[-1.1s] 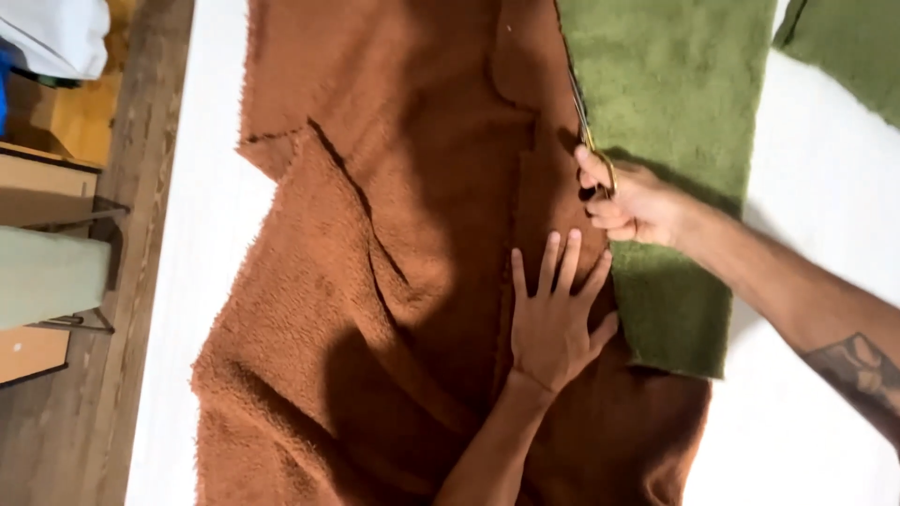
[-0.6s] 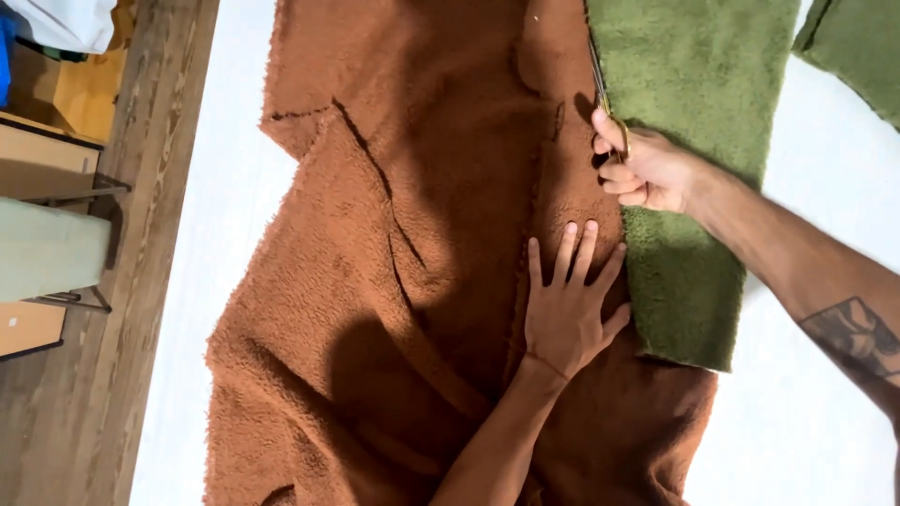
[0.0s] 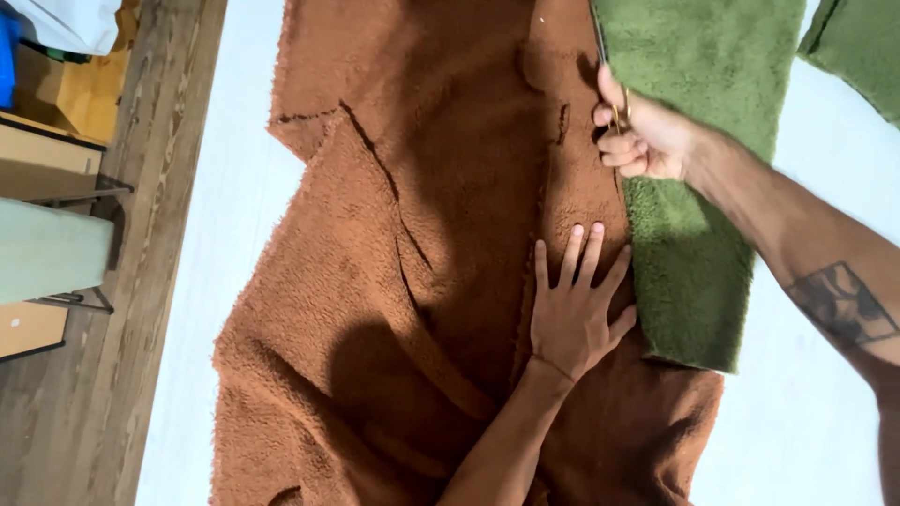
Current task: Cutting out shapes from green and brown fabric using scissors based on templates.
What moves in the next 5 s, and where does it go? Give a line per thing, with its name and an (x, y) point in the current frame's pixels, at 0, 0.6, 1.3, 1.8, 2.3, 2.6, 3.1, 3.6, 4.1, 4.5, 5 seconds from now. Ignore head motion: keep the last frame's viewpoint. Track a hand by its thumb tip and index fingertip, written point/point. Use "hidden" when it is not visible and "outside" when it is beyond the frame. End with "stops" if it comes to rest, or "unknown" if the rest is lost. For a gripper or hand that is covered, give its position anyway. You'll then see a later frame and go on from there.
gold-handled scissors: (609, 73) (605, 30) (604, 22) (614, 4) outside (612, 2) outside (690, 226) outside outside outside
left hand: (632, 313)/(625, 251) (634, 314)/(627, 252) (631, 316)/(625, 255) (633, 321)/(630, 258) (633, 328)/(630, 265) (631, 326)/(627, 264) (635, 323)/(631, 259) (654, 329)/(645, 267) (652, 311)/(642, 272) (686, 367)/(662, 322) (624, 385)/(600, 351)
right hand: (604, 73)/(610, 122) (602, 34)/(608, 87) (595, 26)/(602, 70) (603, 7)/(610, 52) outside/(619, 39) outside/(605, 37) outside/(597, 16) (704, 239)/(669, 256) outside outside outside

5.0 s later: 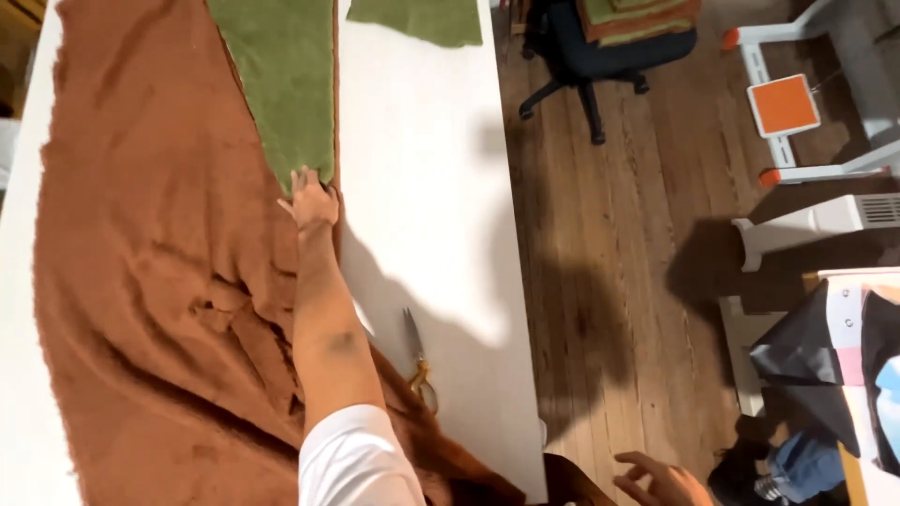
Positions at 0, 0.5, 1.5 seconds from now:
long tapered green fabric piece: (284, 63) (313, 65) outside
left hand: (330, 187)/(311, 167) (319, 149)/(312, 141) (342, 46)/(315, 50)
right hand: (625, 473)/(626, 451) (558, 398)/(548, 381) outside

